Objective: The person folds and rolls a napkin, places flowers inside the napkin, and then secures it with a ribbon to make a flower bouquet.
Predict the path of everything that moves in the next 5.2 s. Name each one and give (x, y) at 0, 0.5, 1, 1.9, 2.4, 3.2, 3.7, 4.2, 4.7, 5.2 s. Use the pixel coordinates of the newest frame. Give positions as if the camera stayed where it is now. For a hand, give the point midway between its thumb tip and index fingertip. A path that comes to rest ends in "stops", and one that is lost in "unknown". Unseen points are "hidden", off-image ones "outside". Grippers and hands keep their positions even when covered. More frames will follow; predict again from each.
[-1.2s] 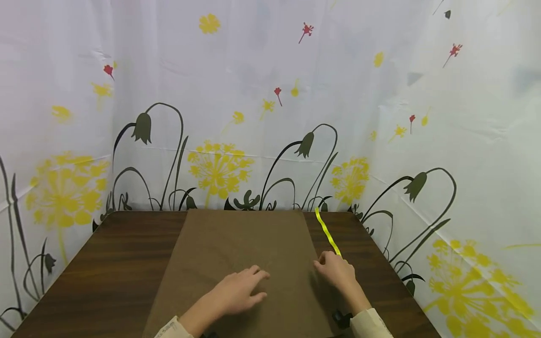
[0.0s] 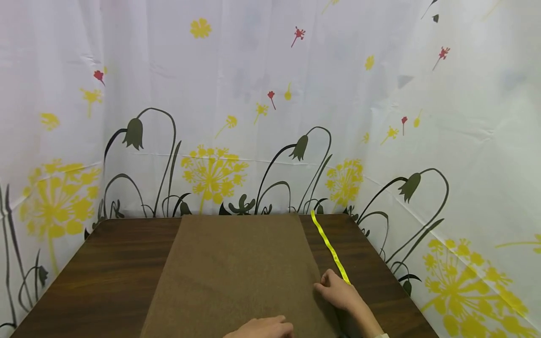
brown cloth napkin: (238, 270) (238, 270) (238, 270) (236, 270) (236, 270) (231, 269) (229, 266) (226, 264) (218, 262) (213, 260)
left hand: outside outside (280, 333) (273, 320) (252, 324) (213, 326) (199, 332) (186, 322) (162, 328) (147, 320)
right hand: (308, 281) (313, 296) (304, 291) (289, 276) (280, 255) (253, 228) (243, 219) (234, 212) (217, 207) (202, 203)

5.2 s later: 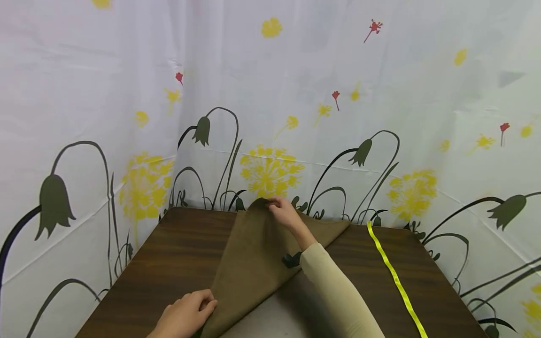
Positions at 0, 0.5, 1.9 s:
left hand: (207, 306) (205, 300) (198, 298)
right hand: (258, 202) (250, 201) (283, 228)

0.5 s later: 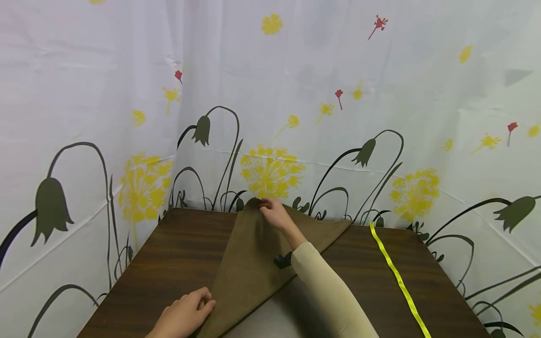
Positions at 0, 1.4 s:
right hand: (251, 202) (285, 229)

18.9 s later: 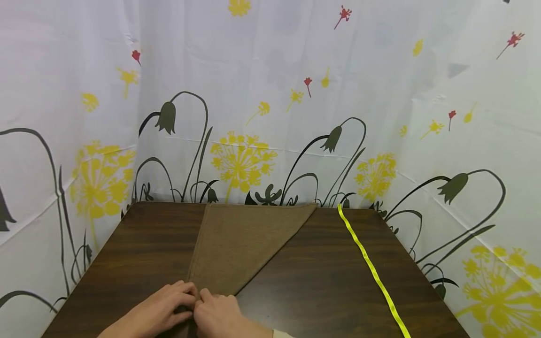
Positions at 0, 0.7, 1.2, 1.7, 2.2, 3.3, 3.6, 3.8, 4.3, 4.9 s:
left hand: (191, 313) (190, 306) (189, 307) (193, 305) (191, 304) (196, 298) (197, 295) (198, 292) (197, 292) (197, 286)
right hand: (192, 320) (202, 319) (195, 318) (203, 318) (201, 314) (211, 308) (210, 308) (215, 304) (207, 301) (219, 299)

